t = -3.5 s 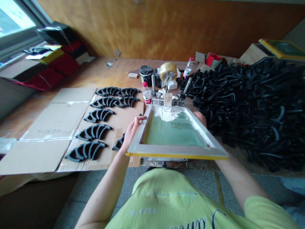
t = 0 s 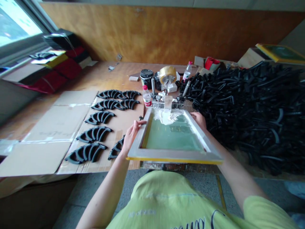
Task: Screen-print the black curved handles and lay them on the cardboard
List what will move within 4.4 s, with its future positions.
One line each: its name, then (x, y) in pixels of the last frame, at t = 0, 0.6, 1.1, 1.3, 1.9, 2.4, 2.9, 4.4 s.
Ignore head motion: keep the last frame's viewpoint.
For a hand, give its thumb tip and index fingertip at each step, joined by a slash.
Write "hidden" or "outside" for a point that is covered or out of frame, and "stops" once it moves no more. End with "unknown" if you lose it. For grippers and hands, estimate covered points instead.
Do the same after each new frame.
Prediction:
aluminium screen-printing frame: (171, 134) (168, 139) (168, 139) (170, 138) (181, 106) stops
small wooden squeegee: (168, 104) (169, 127) (167, 117) (165, 99) stops
bunch of black curved handles: (118, 146) (118, 146) (118, 146) (118, 146) (118, 146) (105, 148) (101, 147) (94, 126)
black curved handle: hidden hidden hidden hidden (164, 126) (111, 167) (112, 163) (115, 148)
left hand: (138, 122)/(146, 123) (148, 137)/(146, 132) (148, 136)/(145, 131) (142, 127)/(145, 124) (152, 130)/(156, 132) (110, 164)/(119, 165) (113, 160)/(119, 166) (117, 146)/(124, 150)

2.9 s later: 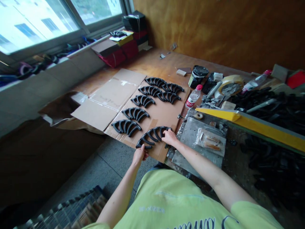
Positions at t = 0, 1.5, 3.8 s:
bunch of black curved handles: (153, 135) (153, 114) hidden
black curved handle: (144, 146) (149, 135) (159, 128)
left hand: (145, 144)/(147, 152) (151, 133)/(155, 139) (161, 139)/(160, 141)
right hand: (164, 138)/(164, 134) (155, 132)/(158, 128) (283, 181)/(283, 178)

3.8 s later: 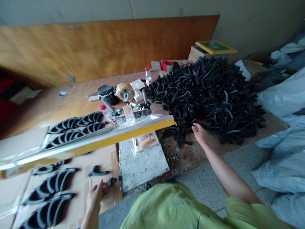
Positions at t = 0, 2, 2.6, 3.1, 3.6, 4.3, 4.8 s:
aluminium screen-printing frame: (110, 135) (139, 151) (145, 153) (145, 154) (143, 122) stops
small wooden squeegee: (129, 113) (129, 113) (130, 147) (115, 142) (92, 131) stops
black curved handle: hidden hidden hidden hidden (143, 141) (87, 191) (81, 191)
left hand: (105, 181)/(106, 184) (92, 159)/(105, 153) (119, 163)/(119, 157) (116, 163)/(116, 157) (76, 141)/(93, 135) (89, 185)/(97, 192) (94, 160)/(99, 163)

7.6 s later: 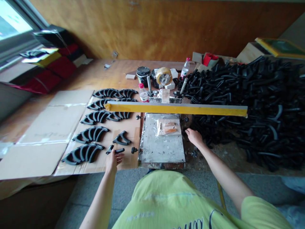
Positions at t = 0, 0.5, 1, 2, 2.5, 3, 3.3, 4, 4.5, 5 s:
aluminium screen-printing frame: (173, 109) (173, 109) (169, 136) (166, 138) (176, 102) (175, 107) (175, 107) (175, 109) (166, 138) (166, 138)
small wooden squeegee: (165, 96) (165, 96) (165, 96) (164, 124) (163, 96) (163, 96) (163, 96) (163, 96) (164, 111) (164, 125)
black curved handle: hidden (173, 127) hidden hidden (168, 126) (134, 143) (113, 155) (110, 153) stops
left hand: (116, 149)/(122, 152) (125, 125)/(128, 130) (134, 125)/(141, 125) (145, 137)/(143, 132) (130, 105)/(138, 104) (132, 143)/(139, 148) (114, 153)/(120, 157) (127, 105)/(140, 109) (145, 138)/(142, 132) (145, 137)/(143, 133)
right hand: (186, 131)/(186, 133) (178, 130)/(174, 127) (186, 114)/(183, 113) (165, 125)/(161, 122) (180, 118)/(180, 114) (172, 131)/(171, 130) (190, 130)/(189, 134) (175, 127)/(170, 124) (165, 113)/(164, 111) (169, 126)/(166, 127)

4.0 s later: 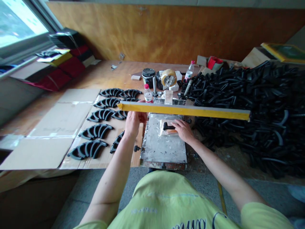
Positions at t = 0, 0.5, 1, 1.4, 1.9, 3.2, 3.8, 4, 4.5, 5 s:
aluminium screen-printing frame: (178, 110) (168, 139) (168, 138) (169, 139) (182, 106) (176, 111) (176, 111) (176, 111) (176, 111) (173, 132)
small wooden squeegee: (168, 97) (168, 111) (168, 124) (169, 106) (170, 98) stops
black curved handle: (170, 127) hidden hidden hidden (172, 127) (115, 133) hidden hidden hidden hidden
bunch of black curved handles: hidden hidden hidden hidden hidden (113, 126) (123, 124) stops
black curved handle: hidden hidden hidden hidden hidden hidden hidden (197, 130) (172, 127) hidden
left hand: (134, 104)/(146, 108) (149, 137)/(145, 131) (148, 136)/(147, 132) (145, 131)/(145, 128) (140, 108)/(146, 108) (119, 133)/(121, 138) (123, 140)/(122, 143) (131, 134)/(130, 136) (134, 120)/(134, 121) (137, 119)/(144, 122)
right hand: (178, 128)/(173, 124) (169, 114)/(167, 111) (173, 126)/(169, 127) (172, 110)/(170, 100) (175, 128)/(175, 125) (130, 134)/(130, 128) (189, 123)/(187, 121) (197, 131)/(199, 128) (176, 129)/(172, 127) (189, 117)/(185, 113)

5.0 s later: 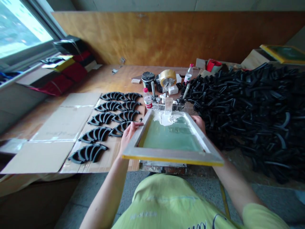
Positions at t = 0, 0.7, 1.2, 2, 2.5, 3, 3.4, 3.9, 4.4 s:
aluminium screen-printing frame: (171, 135) (168, 141) (167, 142) (175, 112) (175, 112) (170, 135) (167, 141) (168, 141) (171, 135)
small wooden squeegee: (169, 105) (168, 131) (167, 116) (167, 103) (167, 103) (167, 103) (167, 117) (167, 131) (168, 106)
black curved handle: hidden hidden hidden (137, 139) (127, 148) (127, 148) (127, 148) (127, 148) hidden
left hand: (134, 123)/(142, 126) (147, 140)/(146, 136) (145, 137)/(145, 133) (139, 138)/(141, 147) (132, 128)/(131, 133) (136, 124)/(144, 124) (148, 140)/(145, 134) (147, 140)/(146, 135) (136, 124)/(143, 124)
right hand: (188, 120)/(184, 115) (170, 132)/(168, 133) (168, 119)/(165, 111) (181, 138)/(177, 136) (179, 130)/(178, 130) unknown

